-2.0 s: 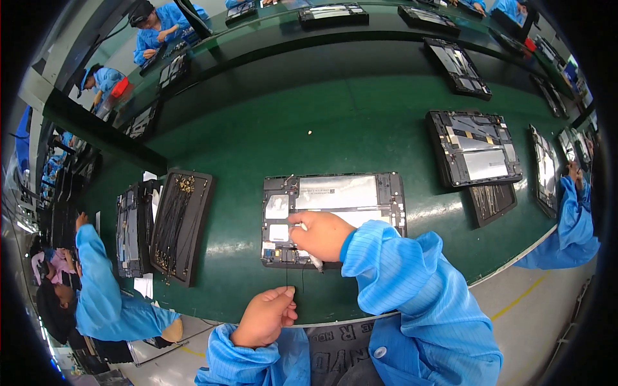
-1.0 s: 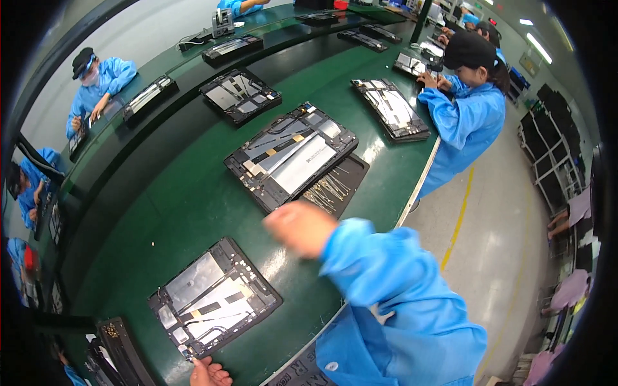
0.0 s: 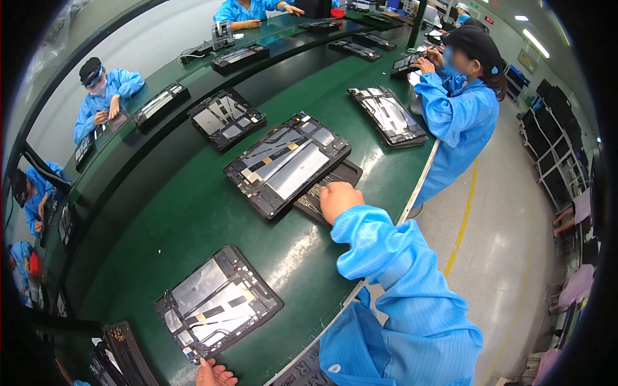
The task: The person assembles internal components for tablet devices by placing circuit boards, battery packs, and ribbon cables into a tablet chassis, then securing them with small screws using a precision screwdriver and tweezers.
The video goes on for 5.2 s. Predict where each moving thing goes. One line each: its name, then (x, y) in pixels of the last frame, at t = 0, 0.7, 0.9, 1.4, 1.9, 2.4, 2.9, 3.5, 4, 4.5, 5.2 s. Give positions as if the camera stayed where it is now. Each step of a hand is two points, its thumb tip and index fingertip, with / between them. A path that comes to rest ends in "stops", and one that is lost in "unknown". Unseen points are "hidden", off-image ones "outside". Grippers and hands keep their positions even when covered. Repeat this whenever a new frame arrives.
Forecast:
open tablet chassis on foam pad: (218, 304) (218, 304) (218, 304) (218, 304) (218, 304) (218, 304) (191, 308) (78, 279) stops
open tablet chassis on foam pad: (226, 119) (226, 119) (226, 119) (226, 119) (226, 119) (226, 119) (226, 119) (226, 119) (149, 176) (163, 309) (203, 315)
tweezers with white wrapped handle: hidden (291, 349) (279, 340) (250, 315) (246, 319) (256, 303) (283, 312) (181, 238) (184, 221) outside hidden
thin gray antenna cable: hidden (277, 363) (259, 347) (248, 328) (248, 329) hidden hidden hidden hidden hidden hidden
left hand: (202, 362)/(213, 361) (280, 370)/(272, 359) (259, 354)/(254, 348) (247, 335)/(243, 328) (248, 338)/(244, 330) (196, 345)/(190, 341) (167, 351)/(175, 350) (174, 348)/(183, 354) (167, 348)/(180, 353) (180, 350)/(182, 336) (138, 370)/(140, 372)
right hand: (325, 190)/(328, 192) (282, 362)/(283, 362) (266, 340)/(270, 342) (253, 302)/(250, 292) (241, 316)/(241, 307) (237, 286)/(239, 286) (239, 298)/(258, 309) (159, 201)/(183, 197) (173, 192)/(177, 202) outside outside/(256, 385)

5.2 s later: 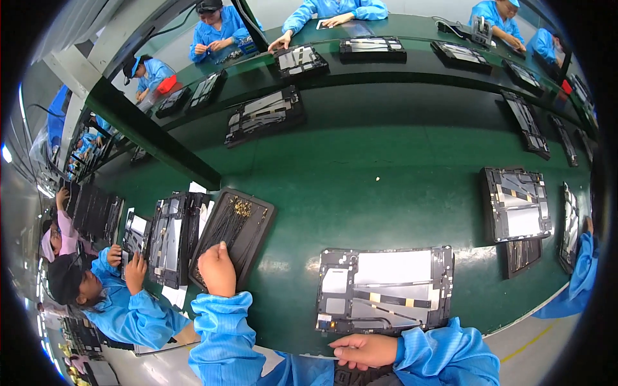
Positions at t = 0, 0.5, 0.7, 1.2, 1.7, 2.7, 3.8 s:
thin black antenna cable: (228, 236) (300, 281) (326, 310) (358, 319) (351, 309) (295, 315) (343, 308)
left hand: (223, 246)/(221, 248) (280, 295)/(278, 290) (298, 314)/(299, 310) (348, 324)/(352, 318) (345, 314)/(349, 307) (344, 321)/(345, 315) (341, 316)/(343, 313)
right hand: (335, 351)/(329, 347) (346, 317)/(339, 312) (371, 307)/(359, 293) (372, 319)/(359, 315) (394, 293)/(391, 278) (346, 315)/(347, 309) (345, 287)/(346, 280)

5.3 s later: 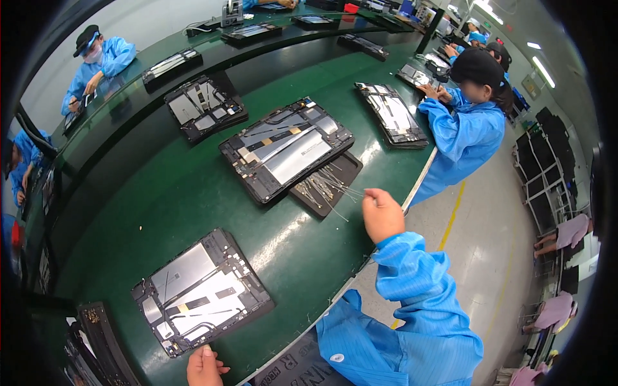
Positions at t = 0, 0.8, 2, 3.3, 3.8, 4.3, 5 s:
open tablet chassis on foam pad: (201, 292) (201, 292) (201, 292) (201, 292) (142, 250) (77, 239) (77, 239)
open tablet chassis on foam pad: (205, 106) (205, 106) (205, 106) (205, 106) (205, 106) (205, 106) (133, 277)
tweezers with white wrapped handle: hidden (265, 323) (235, 313) (305, 320) (197, 282) (166, 208) (220, 349)
thin gray antenna cable: (351, 192) (253, 339) (220, 345) hidden hidden hidden hidden
left hand: (205, 349)/(215, 353) (254, 345)/(245, 336) (236, 330)/(233, 323) (142, 344)/(148, 342) (137, 335)/(136, 330) (148, 333)/(152, 332) (146, 319)/(153, 305)
right hand: (367, 198)/(367, 191) (253, 333)/(247, 322) (235, 307)/(232, 296) (269, 297)/(275, 287) (145, 251)/(168, 261) (150, 170)/(164, 181) (191, 317)/(200, 333)

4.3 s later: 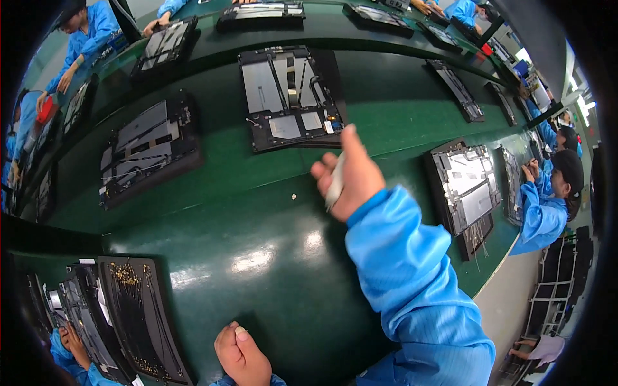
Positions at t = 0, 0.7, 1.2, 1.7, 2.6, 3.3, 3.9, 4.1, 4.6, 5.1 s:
open tablet chassis on foam pad: (290, 96) (287, 249) (338, 294) stops
tweezers with white wrapped handle: (335, 183) (347, 364) (342, 376) (348, 372) (363, 360) (353, 356) (345, 355) (345, 354) (329, 367) (346, 336)
thin black antenna cable: hidden hidden hidden (139, 313) (338, 371) (257, 372) (256, 372) (256, 372) (257, 374) (274, 366)
left hand: (243, 330)/(243, 326) (262, 321)/(273, 301) (244, 338)/(233, 326) (147, 328)/(149, 329) (329, 374)/(329, 370) (318, 356)/(318, 351) (318, 357)/(319, 352) unknown
right hand: (346, 131)/(336, 146) (334, 329)/(323, 342) outside/(322, 380) outside/(318, 374) (348, 369)/(335, 370) (362, 348)/(355, 330) (359, 350)/(351, 333) (359, 350)/(351, 333) (318, 370)/(322, 361) (352, 318)/(339, 309)

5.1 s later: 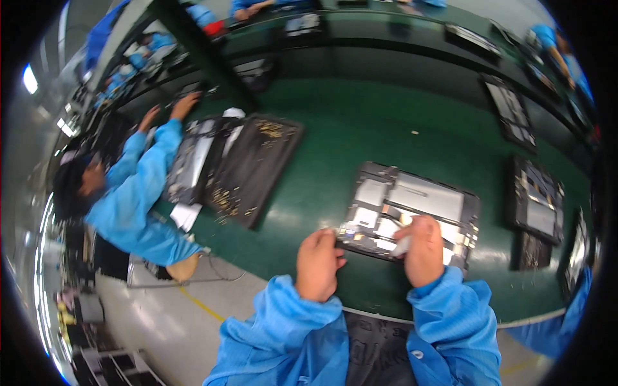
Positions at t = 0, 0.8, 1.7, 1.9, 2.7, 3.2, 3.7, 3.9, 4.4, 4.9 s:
open tablet chassis on foam pad: (410, 217) (410, 217) (410, 217) (410, 217) (410, 217) (410, 217) (410, 217) (404, 222) (397, 140) (310, 68)
tweezers with white wrapped handle: (402, 245) (396, 246) (509, 301) (507, 298) (457, 269) (446, 265) (466, 234) (462, 261) (439, 196) (408, 138)
thin black antenna cable: (329, 244) (351, 254) hidden hidden hidden hidden hidden hidden hidden hidden
thin gray antenna cable: hidden hidden (515, 274) (512, 266) (411, 269) (412, 268) hidden hidden hidden hidden
left hand: (332, 229)/(335, 232) (352, 270)/(355, 269) (348, 247)/(351, 257) (369, 273)/(368, 265) (405, 273)/(411, 264) (404, 272)/(411, 264) (349, 210)/(344, 197) (352, 216)/(339, 208) (323, 196)/(319, 187) (340, 207)/(340, 204)
right hand: (417, 221)/(409, 218) (403, 214)/(391, 216) (512, 293)/(512, 292) (503, 289)/(498, 291) (471, 262)/(471, 249) (450, 262)/(453, 256) (465, 237)/(460, 231) (458, 257)/(453, 260) (445, 158)/(432, 193) (414, 92)/(427, 109)

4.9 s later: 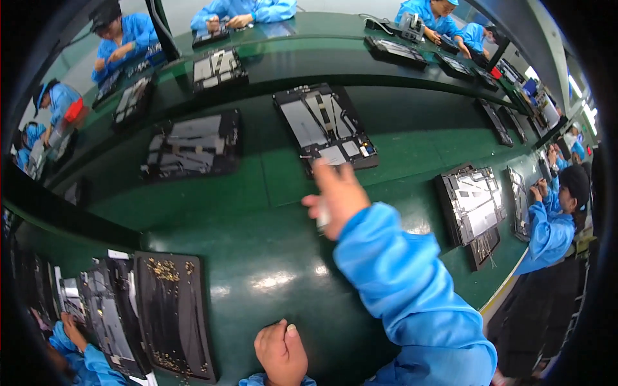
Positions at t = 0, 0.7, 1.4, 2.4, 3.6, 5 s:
open tablet chassis on foam pad: (325, 127) (318, 135) (362, 285) (345, 310) (345, 321) (356, 309)
tweezers with white wrapped handle: (323, 214) (353, 199) hidden hidden hidden (384, 358)
left hand: (288, 329)/(284, 322) (298, 328)/(292, 323) outside/(201, 385) outside outside (355, 375)/(354, 364)
right hand: (316, 162)/(330, 165) (353, 155)/(349, 167) (424, 263)/(429, 241) (416, 289)/(417, 274) (361, 268)/(364, 247) (373, 363)/(367, 366)

